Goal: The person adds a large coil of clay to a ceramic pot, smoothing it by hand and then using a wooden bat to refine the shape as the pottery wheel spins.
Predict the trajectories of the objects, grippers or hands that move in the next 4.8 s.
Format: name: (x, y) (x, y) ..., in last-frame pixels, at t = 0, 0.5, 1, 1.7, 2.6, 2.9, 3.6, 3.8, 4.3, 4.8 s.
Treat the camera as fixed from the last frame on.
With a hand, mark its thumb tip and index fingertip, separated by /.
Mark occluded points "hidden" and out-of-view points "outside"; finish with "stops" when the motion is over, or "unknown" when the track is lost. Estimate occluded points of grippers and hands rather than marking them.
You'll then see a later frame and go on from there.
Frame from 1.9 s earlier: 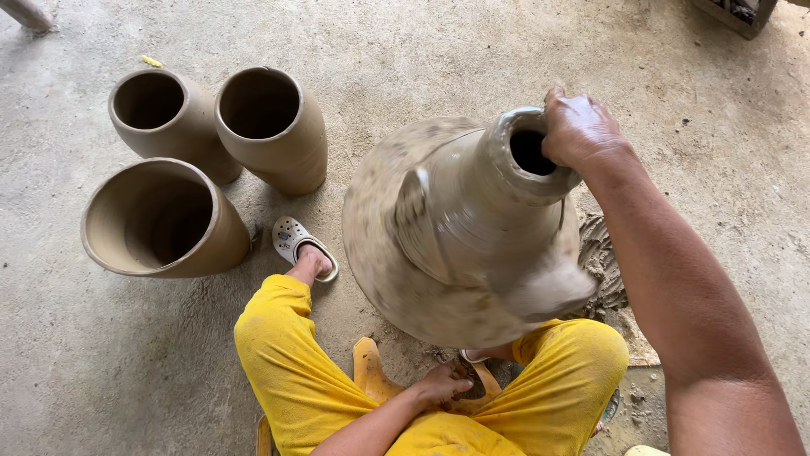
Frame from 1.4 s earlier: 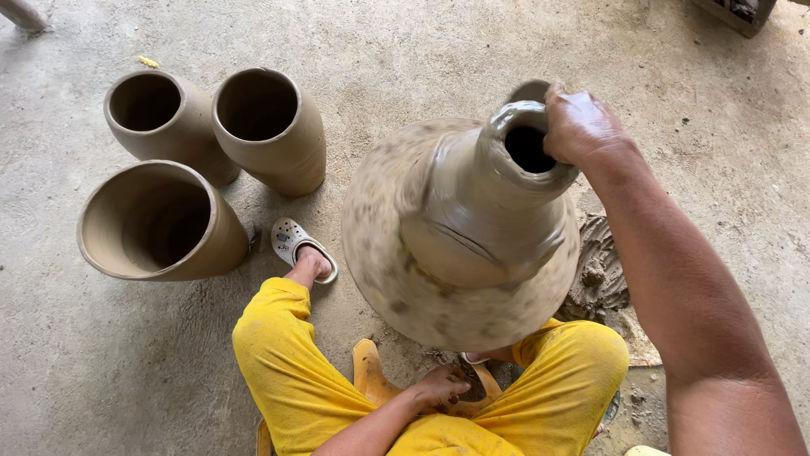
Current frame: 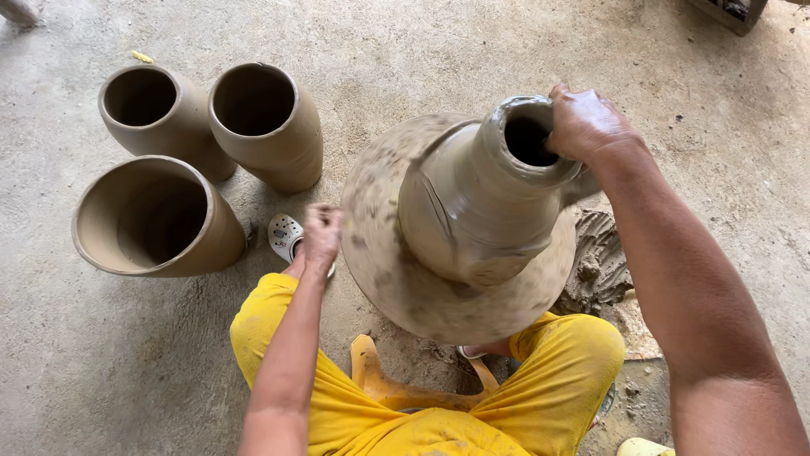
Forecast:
red clay-stained cloth: hidden hidden hidden (599, 418) (597, 429) (601, 428) (604, 453) outside outside (609, 403)
left hand: (358, 226)/(353, 218) (477, 378)/(473, 368) (477, 378)/(474, 376) (474, 376)/(470, 371) (452, 401)/(444, 390) (447, 399)/(441, 388) (452, 404)/(445, 391) (451, 406)/(446, 395) (469, 398)/(465, 376) (473, 387)/(469, 366)
right hand: (551, 147)/(561, 104) (550, 149)/(560, 114) (548, 149)/(559, 101) (706, 125)/(708, 98) (547, 389)/(551, 378) (531, 415)/(555, 400) outside/(591, 455) outside outside (585, 378)/(582, 374)

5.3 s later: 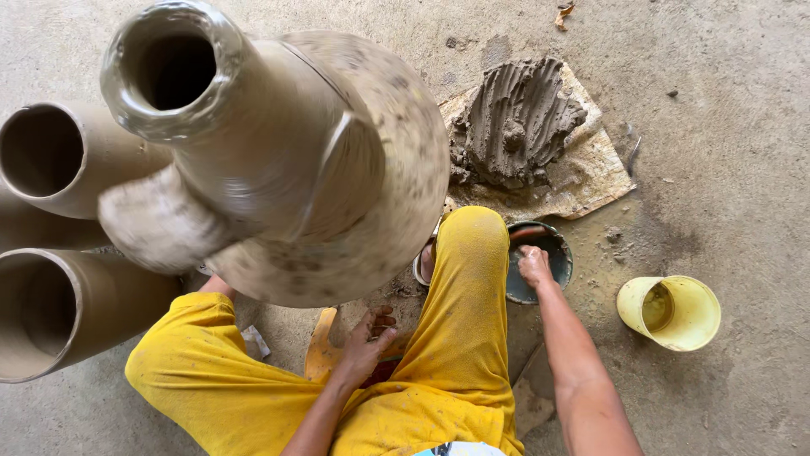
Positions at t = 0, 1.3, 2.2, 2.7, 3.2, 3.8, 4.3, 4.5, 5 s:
red clay-stained cloth: hidden (552, 281) (629, 300) (672, 314) (637, 285) (663, 251) (729, 345) (620, 317) (442, 332)
left hand: (395, 329)/(389, 311) (403, 331)/(398, 306) (596, 282)/(624, 237) (657, 259)/(657, 248) (677, 246)/(684, 235) (757, 186)/(776, 170) (725, 297)/(727, 306) (478, 314)/(496, 321) (328, 369)/(339, 358)
right hand: (515, 259)/(519, 259) (590, 231)/(584, 232) (613, 247)/(625, 244) (622, 312)/(638, 307) (553, 280)/(547, 262) (541, 271)/(532, 256) (706, 225)/(678, 204) (695, 210)/(680, 193) (610, 211)/(615, 200)

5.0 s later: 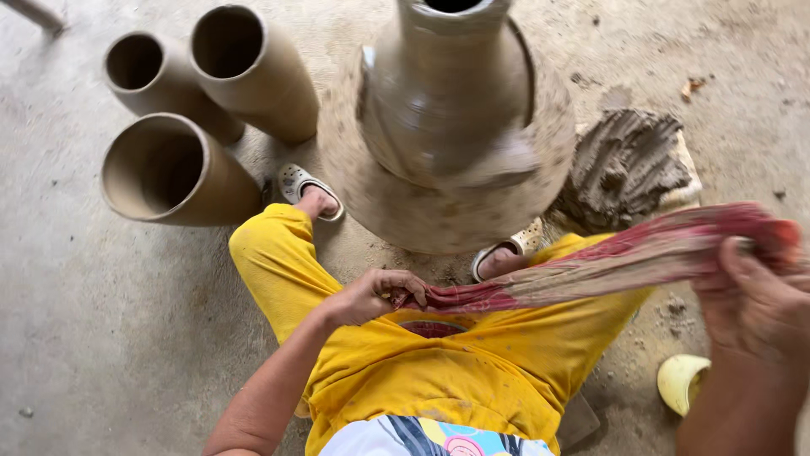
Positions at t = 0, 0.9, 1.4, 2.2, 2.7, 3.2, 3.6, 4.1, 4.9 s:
red clay-stained cloth: (607, 263) (728, 154) (610, 219) (487, 222) (456, 219) (460, 221) (456, 216) stops
round pottery wheel: (445, 142) (430, 144) (446, 162) (439, 159) stops
left hand: (406, 308)/(423, 301) (401, 230)/(370, 241) (408, 217)/(415, 216) (365, 192)/(361, 185) (394, 231)/(398, 222) (402, 219)/(406, 210) (400, 208)/(405, 203) (408, 222)/(419, 198) (414, 217)/(409, 209)
right hand: (727, 246)/(739, 236) (682, 246)/(686, 234) (698, 196)/(703, 180) (592, 205)/(584, 196) (539, 209)/(534, 202) (533, 207)/(527, 203) (522, 208)/(520, 203) (519, 221)/(510, 206) (484, 200)/(484, 197)

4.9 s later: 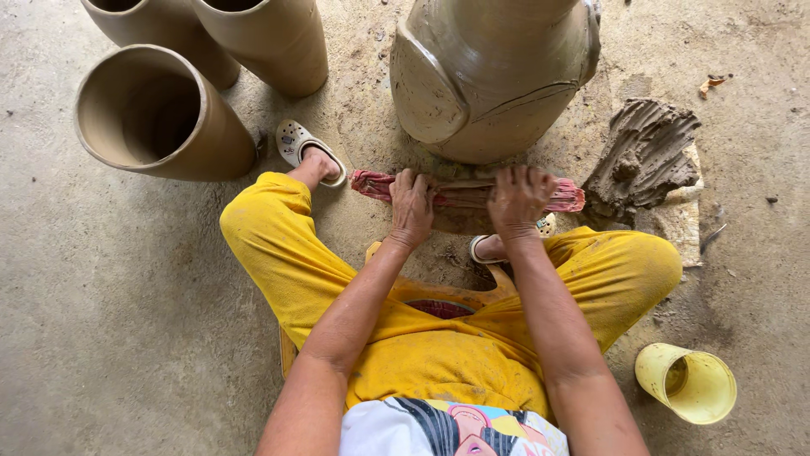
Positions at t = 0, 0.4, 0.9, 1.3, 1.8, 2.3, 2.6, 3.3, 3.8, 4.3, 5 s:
red clay-stained cloth: (467, 194) (481, 190) (485, 183) (487, 187) (484, 205) (476, 210) (475, 209) (474, 209) (468, 208) (447, 207) (478, 211)
left hand: (430, 190)/(426, 181) (426, 182)/(427, 171) (424, 187)/(423, 168) (426, 183)/(421, 172) (409, 208)/(432, 204) (390, 254)/(384, 237) (384, 239)/(362, 230) (405, 198)/(410, 188) (439, 205)/(437, 193) (518, 200)/(524, 190) (462, 196)/(455, 180)
right hand: (504, 180)/(505, 176) (580, 161)/(575, 159) (582, 180)/(586, 159) (587, 172)/(575, 166) (581, 237)/(577, 232) (583, 247)/(575, 237) (589, 251)/(569, 234) (549, 213)/(554, 204) (556, 204)/(555, 201) (563, 203)/(552, 193) (575, 185)/(570, 180)

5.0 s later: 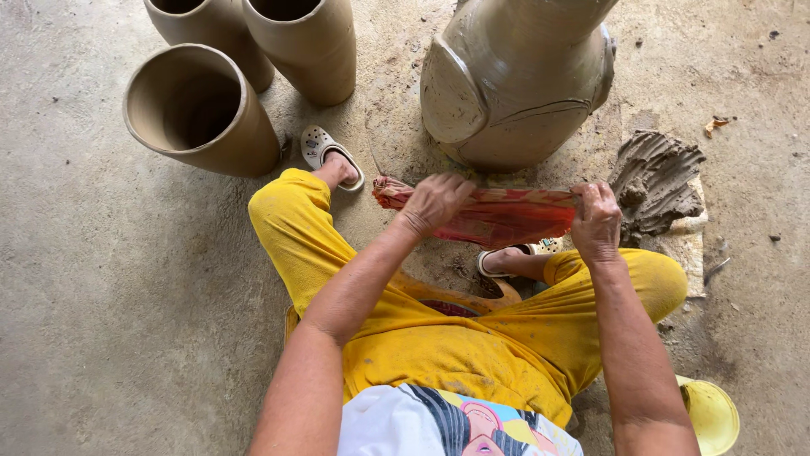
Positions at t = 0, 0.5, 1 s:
red clay-stained cloth: (487, 213) (495, 210) (472, 203)
left hand: (473, 198)/(467, 182) (381, 175)/(380, 173) (379, 160)/(377, 145)
right hand: (580, 193)/(575, 188) (609, 199)/(602, 197) (575, 187)/(562, 186)

